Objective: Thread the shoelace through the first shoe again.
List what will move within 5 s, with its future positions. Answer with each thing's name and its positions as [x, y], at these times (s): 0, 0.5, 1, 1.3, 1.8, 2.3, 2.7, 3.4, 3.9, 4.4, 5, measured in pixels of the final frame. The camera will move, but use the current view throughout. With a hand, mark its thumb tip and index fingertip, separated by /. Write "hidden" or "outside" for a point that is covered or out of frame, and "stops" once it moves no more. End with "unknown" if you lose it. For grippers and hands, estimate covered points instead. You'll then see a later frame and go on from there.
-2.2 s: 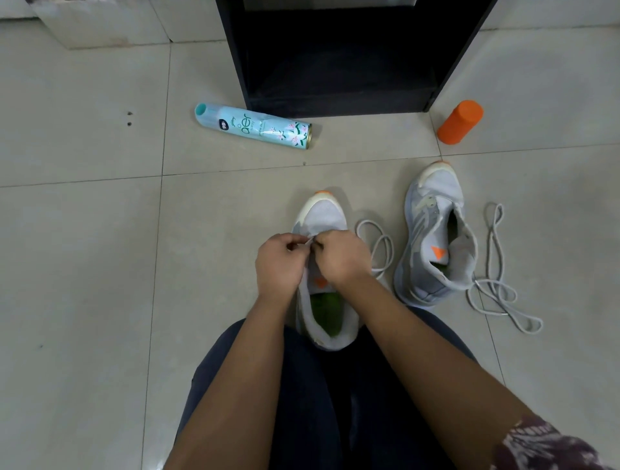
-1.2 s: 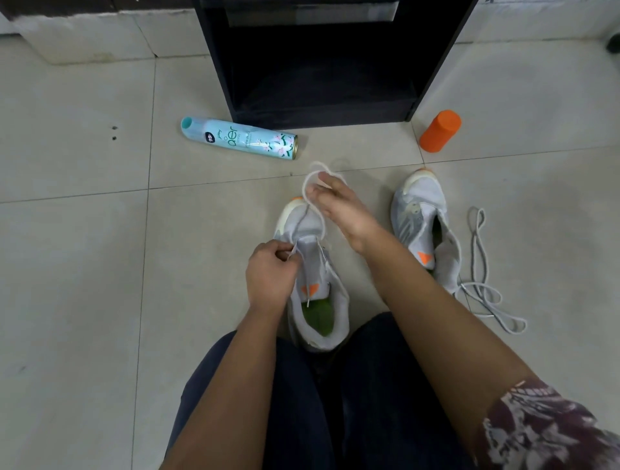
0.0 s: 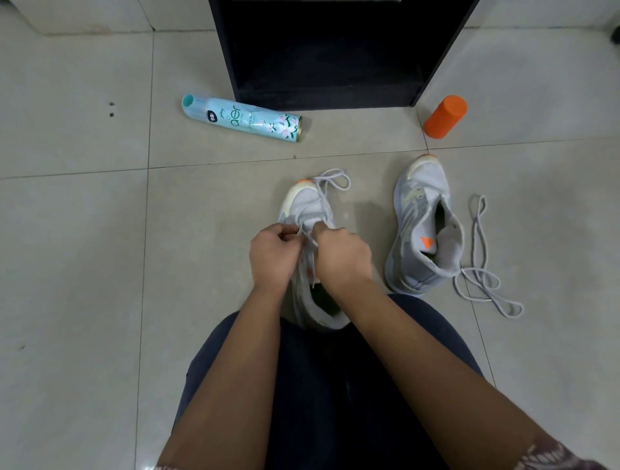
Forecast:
white sneaker with orange logo: [310, 257] [310, 258] [319, 257] [319, 257] [319, 257] [319, 257] [319, 257] [324, 262] stops
white shoelace: [324, 192] [324, 192] [327, 188] [324, 188] [324, 185] [324, 186] [325, 190] [347, 259] [333, 242] [347, 276] [356, 297]
left hand: [300, 236]/[301, 228] [299, 240]/[299, 228] [327, 229]/[336, 209] [318, 220]/[324, 210] [322, 217]/[331, 210] [314, 221]/[326, 220] [304, 213]/[304, 197] [314, 226]/[319, 210] [288, 183]/[309, 203] [305, 196]/[319, 198] [311, 219]/[311, 212]
right hand: [328, 239]/[321, 229] [324, 262]/[321, 268] [332, 223]/[331, 226] [330, 216]/[325, 207] [323, 210]/[321, 198] [323, 216]/[319, 199] [329, 210]/[319, 208] [403, 283]/[406, 294] [351, 248]/[358, 269] [349, 271]/[366, 283] [365, 258]/[370, 293]

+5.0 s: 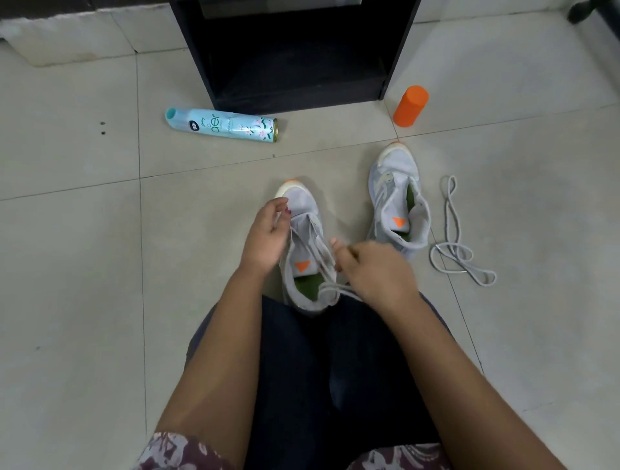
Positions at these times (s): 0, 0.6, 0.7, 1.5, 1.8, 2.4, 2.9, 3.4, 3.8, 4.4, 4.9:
white shoelace: [327, 271] [348, 236] [340, 213] [316, 148] [323, 124] [310, 132] [319, 262] [313, 279] [315, 276] [316, 271] [313, 211]
left hand: [287, 209]/[288, 203] [313, 173]/[316, 150] [312, 153]/[315, 127] outside outside outside [261, 242]/[267, 239] [295, 222]/[299, 220] [304, 220]/[306, 219] [300, 217]/[303, 216] [292, 214]/[297, 209]
right hand: [331, 235]/[341, 268] [333, 163]/[310, 153] [329, 135]/[313, 118] outside outside outside [358, 257]/[354, 254] [309, 254]/[330, 267] [318, 231]/[310, 226] [315, 221]/[302, 218] [364, 182]/[362, 180]

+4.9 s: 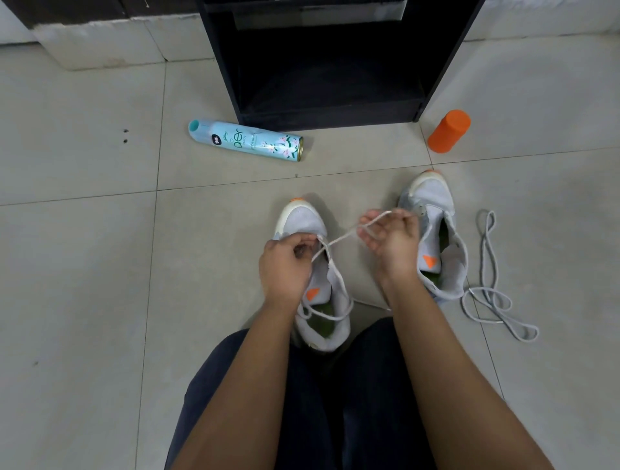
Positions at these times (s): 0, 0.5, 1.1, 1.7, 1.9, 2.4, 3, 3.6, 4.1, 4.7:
white shoelace: [335, 243] [315, 257] [334, 243] [328, 247] [329, 246] [343, 240] [359, 274] [345, 277] [340, 259] [333, 258]
left hand: [312, 243]/[318, 239] [300, 247]/[297, 230] [299, 247]/[298, 232] [304, 247]/[302, 235] [304, 249]/[302, 236] [342, 296]/[341, 296] [331, 279]/[337, 274] [334, 277]/[348, 274] [332, 273]/[336, 265] [319, 258]/[305, 249]
right hand: [395, 216]/[393, 215] [344, 240]/[341, 240] [389, 226]/[390, 222] [344, 241]/[336, 227] [342, 242]/[340, 242] [350, 271]/[358, 285] [383, 233]/[377, 227] [371, 246]/[365, 238] [348, 240]/[331, 237] [341, 241]/[335, 233]

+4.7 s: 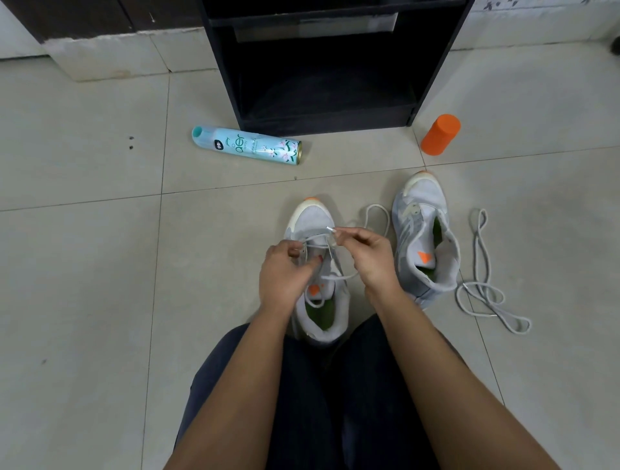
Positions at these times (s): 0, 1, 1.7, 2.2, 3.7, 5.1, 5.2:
white shoelace: [331, 254] [313, 252] [311, 252] [315, 245] [308, 246] [301, 244] [306, 239]
left hand: [319, 254]/[305, 246] [295, 256]/[304, 255] [294, 252]/[299, 255] [266, 238]/[265, 232] [231, 251]/[231, 239] [277, 235]/[284, 228] [289, 233]/[305, 236]
right hand: [339, 237]/[333, 230] [307, 246]/[307, 247] [304, 247]/[306, 247] [329, 268]/[343, 259] [341, 266]/[346, 259] [344, 240]/[345, 240] [340, 233]/[341, 206]

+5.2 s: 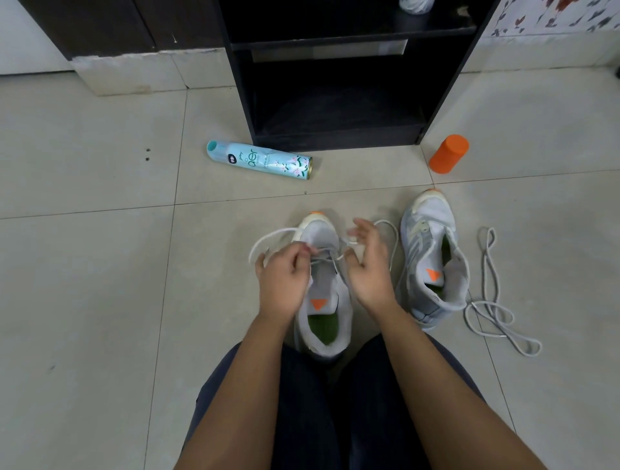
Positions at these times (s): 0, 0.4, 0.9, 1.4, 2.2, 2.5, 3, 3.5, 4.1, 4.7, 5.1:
white shoelace: [317, 254] [318, 253] [324, 253] [338, 255] [336, 256] [336, 255] [331, 261] [332, 262] [322, 260] [327, 255] [340, 253]
left hand: [300, 247]/[315, 250] [265, 249]/[278, 253] [293, 250]/[304, 255] [330, 264]/[336, 259] [324, 260]/[326, 264] [323, 258]/[325, 263] [303, 270]/[290, 244] [299, 276]/[291, 280] [301, 273]/[292, 264] [303, 261]/[300, 256] [326, 256]/[333, 234]
right hand: [350, 248]/[351, 222] [352, 256]/[342, 254] [349, 254]/[344, 255] [342, 261]/[342, 262] [337, 268]/[330, 268] [338, 264]/[331, 269] [376, 252]/[369, 251] [377, 264]/[377, 257] [332, 266]/[329, 266] [333, 247]/[325, 247] [346, 236]/[330, 236]

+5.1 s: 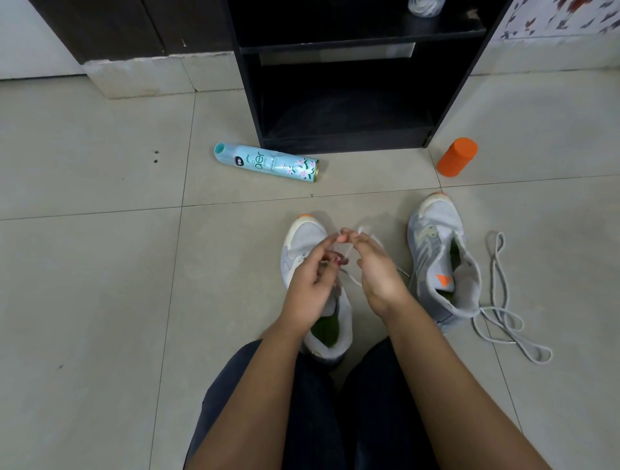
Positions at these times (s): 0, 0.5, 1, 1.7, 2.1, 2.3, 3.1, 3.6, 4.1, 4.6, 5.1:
white shoelace: [347, 257] [353, 249] [345, 314] [324, 282] [314, 272] [313, 270] [312, 264] [308, 270] [310, 268] [310, 267] [314, 262]
left hand: [333, 260]/[340, 237] [345, 260]/[351, 263] [329, 257]/[340, 260] [306, 260]/[307, 249] [305, 277]/[301, 270] [298, 279]/[305, 274] [279, 270]/[290, 273] [238, 265]/[230, 253] [227, 270]/[221, 264] [275, 272]/[275, 262] [299, 268]/[303, 272]
right hand: [353, 239]/[337, 240] [349, 247]/[331, 237] [368, 251]/[349, 251] [333, 266]/[330, 266] [320, 271]/[317, 268] [315, 268]/[315, 267] [304, 271]/[309, 279] [331, 283]/[342, 283] [344, 289]/[351, 286] [341, 286]/[348, 283] [336, 263]/[338, 269]

